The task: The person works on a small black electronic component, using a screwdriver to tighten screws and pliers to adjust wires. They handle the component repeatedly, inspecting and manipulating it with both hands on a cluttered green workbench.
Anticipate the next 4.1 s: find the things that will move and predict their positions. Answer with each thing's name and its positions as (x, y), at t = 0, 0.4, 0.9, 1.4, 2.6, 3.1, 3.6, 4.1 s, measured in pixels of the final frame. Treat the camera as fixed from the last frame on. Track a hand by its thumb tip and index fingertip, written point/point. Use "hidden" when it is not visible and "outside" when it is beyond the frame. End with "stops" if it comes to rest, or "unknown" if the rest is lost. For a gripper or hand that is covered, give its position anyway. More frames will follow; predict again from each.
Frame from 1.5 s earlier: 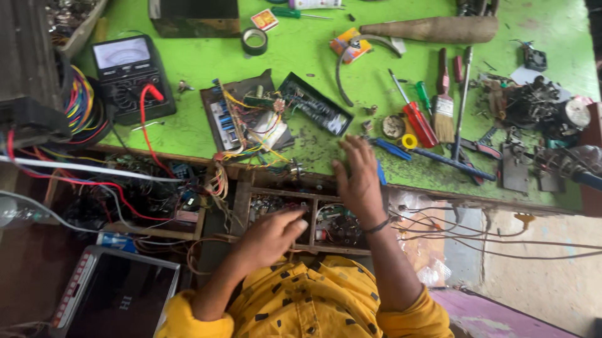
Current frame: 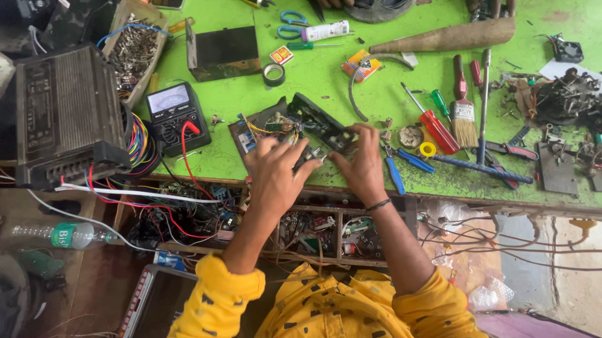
black plastic front panel: (322, 123) (316, 122) (311, 114) (305, 100) (314, 113) (326, 121) (305, 126) (306, 126)
amplifier chassis with circuit board and wires: (263, 131) (262, 140) (264, 142) (290, 148) (275, 175) stops
left hand: (321, 165)/(304, 141) (329, 144)/(320, 136) (319, 130)/(316, 114) (284, 103)/(269, 102) (311, 127)/(324, 112) (328, 130)/(324, 125) (316, 142)/(311, 127) (314, 135)/(312, 124)
right hand: (333, 154)/(352, 127) (333, 158)/(335, 124) (335, 135)/(340, 115) (329, 100)/(328, 81) (346, 134)/(352, 129) (341, 133)/(348, 131) (353, 137)/(351, 124) (331, 150)/(341, 114)

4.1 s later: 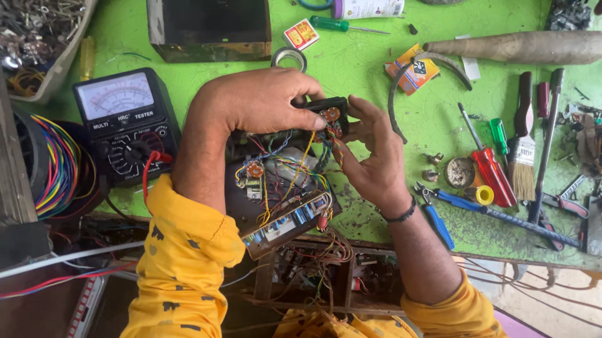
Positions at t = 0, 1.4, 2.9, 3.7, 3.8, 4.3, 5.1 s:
black plastic front panel: (310, 113) (301, 124) (282, 127) stops
black metal case cover: (210, 26) (210, 26) (210, 26) (210, 26) (210, 26) (210, 1) (174, 1)
blue-handled scissors: (315, 3) (315, 3) (315, 3) (364, 14) (370, 17) outside (409, 18)
white bottle with purple cap: (369, 8) (369, 8) (369, 8) (394, 33) (403, 41) (457, 88) (457, 88)
left hand: (321, 128)/(316, 109) (307, 126)/(301, 119) (314, 117)/(310, 113) (338, 89)/(326, 79) (326, 64)/(319, 59) (259, 43)/(263, 42) (239, 34)/(241, 28)
right hand: (335, 144)/(356, 102) (320, 141)/(319, 114) (363, 108)/(366, 87) (354, 31)/outside (368, 26)/outside (405, 11)/outside outside

